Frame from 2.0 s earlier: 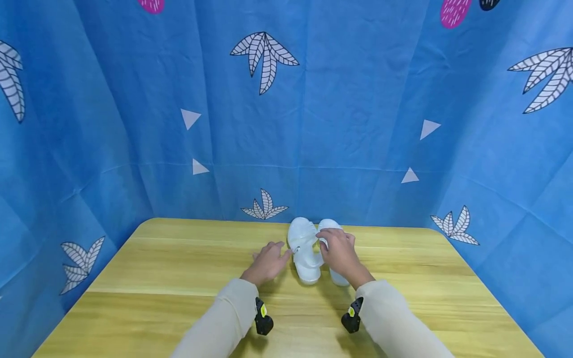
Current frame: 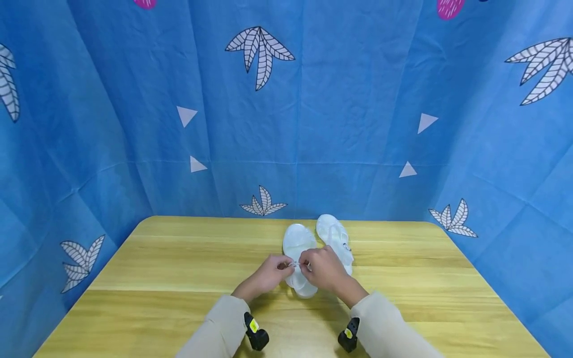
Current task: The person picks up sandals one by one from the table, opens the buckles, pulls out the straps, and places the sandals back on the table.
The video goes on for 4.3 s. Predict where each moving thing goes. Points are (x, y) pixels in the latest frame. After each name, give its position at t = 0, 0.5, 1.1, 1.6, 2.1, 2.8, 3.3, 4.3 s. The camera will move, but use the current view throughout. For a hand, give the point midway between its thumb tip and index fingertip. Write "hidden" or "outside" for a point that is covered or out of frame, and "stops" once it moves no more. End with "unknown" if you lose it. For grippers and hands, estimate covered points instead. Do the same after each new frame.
white translucent sandal: (301, 260) (300, 274) (301, 293) (302, 305) stops
left hand: (297, 269) (296, 284) (296, 306) (296, 320) (299, 323) (298, 322) (296, 321) (291, 319)
right hand: (303, 264) (301, 282) (301, 308) (301, 322) (300, 316) (295, 315) stops

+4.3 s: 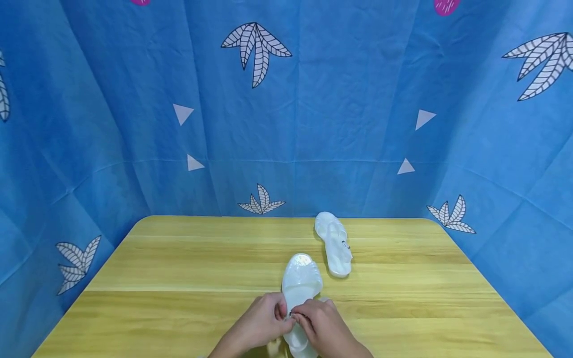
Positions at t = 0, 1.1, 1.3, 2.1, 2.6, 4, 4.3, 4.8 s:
right hand: (294, 313) (299, 317) (299, 315) (300, 320) (301, 319) (302, 319) (302, 319) (307, 314)

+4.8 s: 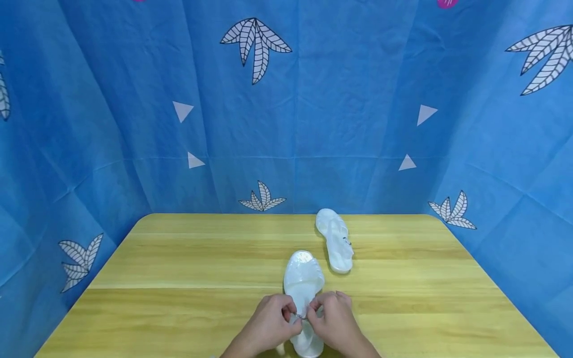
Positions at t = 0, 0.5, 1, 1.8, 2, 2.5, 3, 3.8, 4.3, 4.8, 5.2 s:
left hand: (297, 320) (298, 311) (307, 310) stops

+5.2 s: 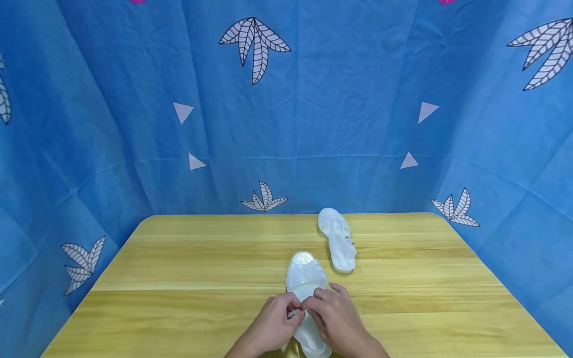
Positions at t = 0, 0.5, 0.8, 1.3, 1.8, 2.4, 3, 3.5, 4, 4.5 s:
right hand: (308, 309) (307, 309) (307, 308) (307, 309) (306, 309) (305, 309) (307, 308) (312, 304) (315, 300) (328, 285)

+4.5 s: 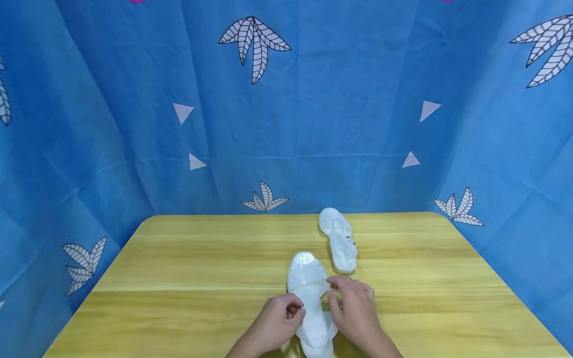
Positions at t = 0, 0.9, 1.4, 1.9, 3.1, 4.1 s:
white translucent sandal: (310, 302) (311, 304) (306, 300) (301, 291) (284, 261) (280, 245)
left hand: (308, 311) (302, 321) (297, 311) (292, 300) (277, 266) (271, 249)
right hand: (329, 285) (341, 293) (332, 287) (324, 277) (307, 251) (299, 236)

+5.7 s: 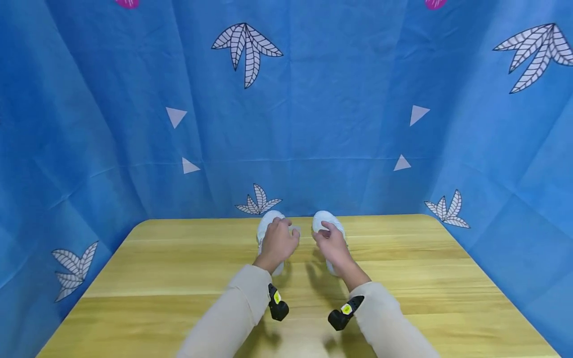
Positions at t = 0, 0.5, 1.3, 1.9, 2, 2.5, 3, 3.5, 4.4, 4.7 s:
white translucent sandal: (329, 237) (331, 243) (333, 243) (331, 251) (331, 253) (328, 270) (326, 288) (325, 304) (325, 311) (325, 310)
left hand: (295, 225) (319, 232) (330, 233) (324, 239) (324, 241) (321, 254) (320, 274) (318, 294) (336, 303) (342, 315)
right hand: (319, 226) (336, 222) (342, 235) (337, 247) (337, 250) (333, 266) (332, 285) (332, 305) (345, 323) (345, 330)

